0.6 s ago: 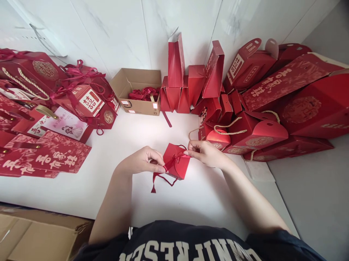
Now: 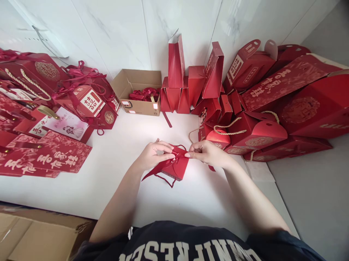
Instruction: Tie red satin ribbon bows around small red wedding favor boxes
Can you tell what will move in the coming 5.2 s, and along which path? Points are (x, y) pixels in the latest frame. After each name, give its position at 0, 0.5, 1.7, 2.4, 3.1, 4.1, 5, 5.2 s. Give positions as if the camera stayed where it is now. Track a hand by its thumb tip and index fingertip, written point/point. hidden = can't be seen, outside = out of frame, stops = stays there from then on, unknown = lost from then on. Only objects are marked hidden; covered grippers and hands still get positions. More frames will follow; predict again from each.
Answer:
right hand: (186, 156)/(194, 160) (190, 157)/(190, 163) (178, 156)/(173, 156) (182, 152)/(180, 155) (178, 156)/(178, 155) (182, 158)/(177, 162) (182, 157)/(180, 157) (182, 155)/(180, 155)

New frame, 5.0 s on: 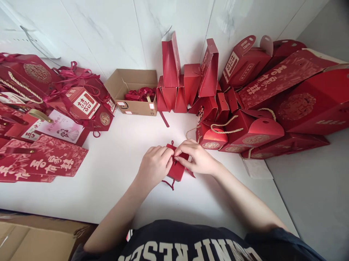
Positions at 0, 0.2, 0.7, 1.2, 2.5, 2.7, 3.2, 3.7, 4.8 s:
red satin ribbon: (175, 158) (175, 160) (174, 159) (174, 162) (173, 160) (175, 160) (172, 164) stops
left hand: (168, 155)/(170, 160) (169, 156)/(172, 159) (168, 157)/(167, 157) (168, 157)/(166, 162) (164, 161)/(164, 157) (166, 169)/(170, 170) (161, 169)/(165, 164) (163, 162)/(165, 163) (163, 162)/(161, 164)
right hand: (179, 158)/(177, 158) (179, 155)/(177, 156) (177, 160)/(175, 160) (179, 161)/(177, 162) (184, 151)/(179, 153) (182, 154)/(178, 154) (181, 158)/(179, 160) (179, 160)/(179, 161) (178, 156)/(181, 161)

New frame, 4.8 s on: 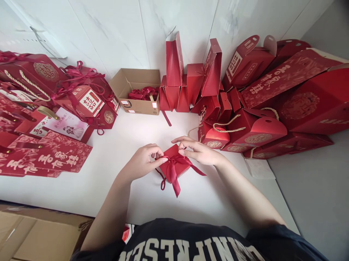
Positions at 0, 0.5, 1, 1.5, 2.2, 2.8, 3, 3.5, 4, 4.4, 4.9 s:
small red favor box: (174, 163) (174, 164) (174, 164) (174, 166) (174, 162) (174, 161) (173, 160) (171, 160) (168, 160) (168, 160) (169, 163)
left hand: (166, 159)/(164, 161) (167, 162)/(166, 162) (170, 163)/(167, 164) (169, 160)/(166, 168) (167, 157)/(163, 166) (168, 155)/(164, 164) (167, 155)/(164, 163) (165, 152)/(162, 161) (163, 158)/(154, 150) (160, 169)/(152, 183) (152, 174)/(151, 181)
right hand: (181, 153)/(184, 158) (184, 161)/(185, 163) (182, 155)/(186, 162) (184, 156)/(187, 164) (184, 154)/(188, 159) (179, 151)/(186, 158) (180, 150)/(187, 157) (181, 146)/(183, 155) (178, 153)/(180, 160) (175, 149)/(182, 157) (172, 150)/(180, 157)

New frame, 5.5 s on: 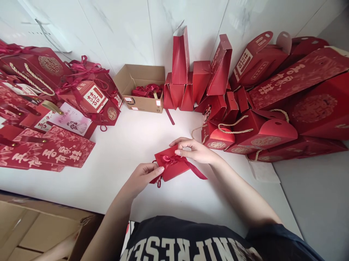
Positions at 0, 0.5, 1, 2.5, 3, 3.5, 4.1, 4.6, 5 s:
red satin ribbon: (173, 159) (175, 157) (177, 157) (177, 156) (176, 155) (178, 155) (177, 153) (173, 156) (173, 156)
left hand: (164, 167)/(157, 181) (167, 167)/(158, 177) (167, 153)/(166, 152) (170, 153)/(169, 159) (172, 147)/(166, 157) (170, 145)/(172, 156) stops
right hand: (176, 152)/(184, 158) (178, 146)/(187, 154) (178, 146)/(187, 156) (192, 159)/(190, 153) (197, 157)/(188, 153) (197, 148)/(191, 149) (190, 154)/(188, 152) (181, 158)/(178, 153) (180, 157)/(179, 156)

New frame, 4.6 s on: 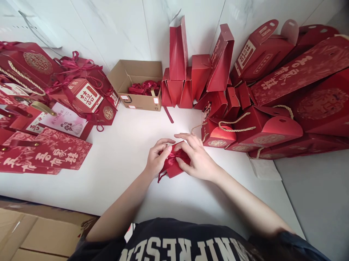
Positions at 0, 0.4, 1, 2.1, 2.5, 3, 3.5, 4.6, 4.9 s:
small red favor box: (175, 161) (176, 160) (178, 161) (175, 155) (175, 157) (171, 156) stops
left hand: (171, 147)/(168, 159) (170, 146)/(169, 157) (172, 150)/(167, 160) (165, 143)/(167, 155) (164, 144)/(166, 156) (162, 142)/(161, 155) (158, 143)/(161, 155) (160, 147)/(157, 159) (155, 141)/(161, 151)
right hand: (181, 158)/(177, 154) (179, 157)/(179, 156) (189, 144)/(187, 141) (193, 137)/(192, 143) (179, 136)/(177, 142) (179, 147)/(184, 156) (180, 146)/(185, 154) (180, 146)/(185, 154) (177, 144)/(175, 142)

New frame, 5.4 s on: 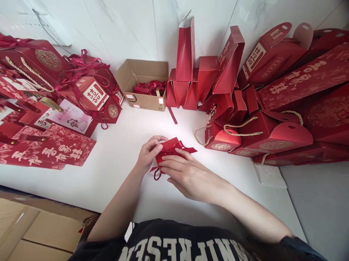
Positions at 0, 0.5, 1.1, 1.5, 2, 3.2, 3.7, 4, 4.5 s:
small red favor box: (171, 154) (171, 156) (173, 161) (173, 160) (174, 161) (171, 157) stops
left hand: (161, 144)/(159, 153) (171, 151)/(158, 152) (172, 154)/(170, 154) (174, 158)/(172, 157) (175, 158)/(173, 159) (165, 147)/(158, 158) (162, 146)/(157, 157) (161, 144)/(159, 155) (161, 142)/(159, 154)
right hand: (170, 178)/(159, 174) (191, 199)/(177, 190) (187, 150)/(172, 143) (181, 148)/(175, 147) (184, 149)/(182, 148) (181, 150)/(185, 159) (182, 149)/(184, 158) (182, 148)/(181, 154) (184, 158)/(193, 164)

